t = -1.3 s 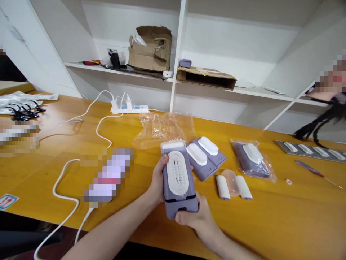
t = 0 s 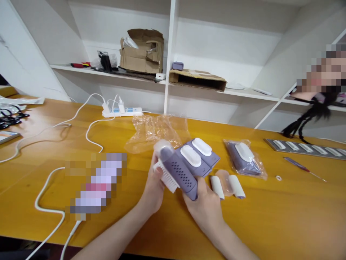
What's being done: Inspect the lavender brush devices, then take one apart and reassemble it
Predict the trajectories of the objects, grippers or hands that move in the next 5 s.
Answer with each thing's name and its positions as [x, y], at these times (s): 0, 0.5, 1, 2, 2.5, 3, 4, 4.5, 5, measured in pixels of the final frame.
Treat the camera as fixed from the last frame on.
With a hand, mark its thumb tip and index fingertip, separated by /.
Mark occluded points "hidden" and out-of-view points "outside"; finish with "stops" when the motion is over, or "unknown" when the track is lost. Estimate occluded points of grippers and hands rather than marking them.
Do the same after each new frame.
lavender brush device with white bristles and clear cap: [177, 171] [167, 173] [170, 174] [164, 190] [164, 186] [167, 189] [184, 179] [182, 186] [175, 176]
left hand: [160, 160]/[165, 149] [147, 161]/[174, 151] [153, 162]/[172, 154] unknown
right hand: [185, 189]/[189, 180] [187, 209]/[183, 169] [176, 213]/[189, 171] [186, 238]/[177, 212] [184, 242]/[168, 193] [178, 229]/[172, 202] [187, 206]/[184, 174] [201, 195]/[171, 203] [193, 184]/[176, 187]

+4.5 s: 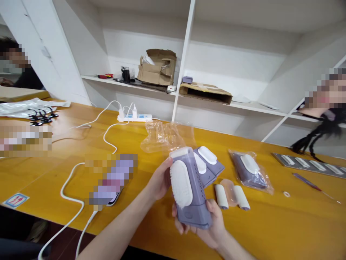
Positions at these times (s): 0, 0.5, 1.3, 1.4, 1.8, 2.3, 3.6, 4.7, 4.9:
lavender brush device with white bristles and clear cap: [189, 188] [182, 179] [182, 183] [182, 182] [181, 185] [179, 185] [179, 178] [177, 177] [178, 180]
left hand: [172, 155]/[182, 154] [175, 166]/[174, 150] [177, 163]/[179, 162] [177, 163]/[179, 163] [178, 165]/[180, 167] [177, 162]/[180, 167] [173, 160]/[178, 160] [168, 159]/[184, 160] [170, 161]/[186, 163]
right hand: [206, 198]/[178, 203] [198, 188]/[182, 190] [182, 203]/[181, 187] [183, 201]/[183, 184] [180, 206]/[182, 181] [177, 211]/[181, 189] [180, 202]/[182, 200] [180, 207]/[185, 205] [179, 214]/[183, 212]

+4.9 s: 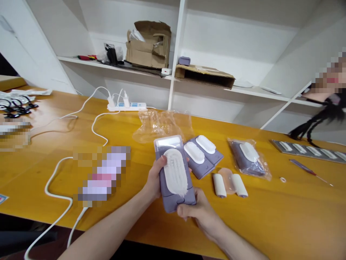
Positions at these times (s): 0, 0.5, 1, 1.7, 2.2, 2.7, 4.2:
lavender brush device with white bristles and clear cap: [175, 173] [175, 174] [177, 175] [175, 177] [175, 176] [177, 177] [179, 167]
left hand: [165, 153]/[183, 155] [167, 157]/[182, 158] [171, 157]/[185, 160] [163, 149]/[183, 156] [165, 153]/[180, 155] [168, 153]/[186, 156] [183, 165]/[174, 152]
right hand: [175, 209]/[180, 205] [180, 209]/[181, 199] [179, 207]/[186, 204] [174, 215]/[177, 205] [177, 211]/[185, 205] [177, 211]/[184, 205] [183, 188]/[189, 185]

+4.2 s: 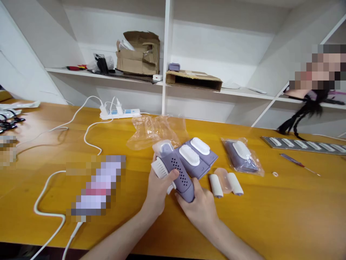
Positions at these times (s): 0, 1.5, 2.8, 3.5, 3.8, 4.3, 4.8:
lavender brush device with white bristles and clear cap: [174, 171] [169, 173] [177, 162] [167, 173] [166, 174] [167, 177] [167, 177]
left hand: [177, 168]/[168, 156] [166, 173]/[172, 158] [155, 150]/[169, 150] [157, 155]/[167, 154] [152, 154]/[166, 155] stops
right hand: [180, 192]/[186, 187] [172, 205]/[181, 170] [179, 189]/[181, 178] [167, 208]/[183, 170] [169, 206]/[181, 181] stops

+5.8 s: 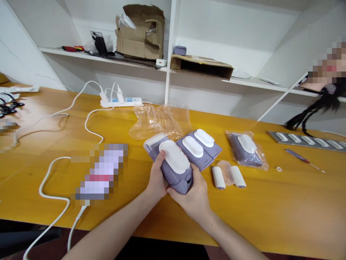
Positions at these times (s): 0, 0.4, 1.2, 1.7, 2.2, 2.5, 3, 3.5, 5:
lavender brush device with white bristles and clear cap: [170, 162] [168, 164] [168, 163] [170, 163] [177, 154] [174, 153] [181, 159] [180, 159] [171, 167]
left hand: [163, 149]/[173, 148] [161, 148]/[169, 149] [157, 147]/[172, 146] [156, 146]/[173, 145] [187, 172]/[176, 152] [180, 169]/[173, 152] [187, 176]/[181, 155] [184, 175]/[179, 155] [159, 144]/[181, 151]
right hand: [172, 186]/[185, 163] [169, 190]/[183, 167] [170, 189]/[185, 164] [172, 186]/[189, 162] [181, 181]/[196, 157] [182, 179]/[185, 167] [184, 188]/[182, 180] [181, 189]/[182, 184] [174, 203]/[177, 196]

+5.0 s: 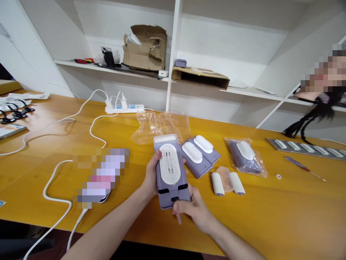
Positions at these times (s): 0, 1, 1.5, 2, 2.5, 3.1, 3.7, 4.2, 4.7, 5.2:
lavender brush device with white bristles and clear cap: [171, 171] [169, 175] [176, 167] [181, 162] [176, 158] [176, 158] [175, 161] [175, 162] [186, 161] [184, 164]
left hand: [160, 149]/[181, 157] [147, 138]/[160, 138] [164, 152]/[176, 151] [186, 177]/[181, 163] [188, 175]/[178, 161] [190, 176]/[182, 163] [186, 178]/[182, 167] [186, 178]/[182, 168] [175, 182]/[173, 157] [141, 165]/[138, 149]
right hand: [172, 206]/[176, 201] [175, 209]/[174, 198] [179, 192]/[181, 190] [180, 188]/[182, 183] [173, 187]/[190, 166] [183, 181]/[195, 163] [178, 183]/[195, 164] [179, 182]/[196, 165] [183, 182]/[205, 164] [182, 183]/[203, 165]

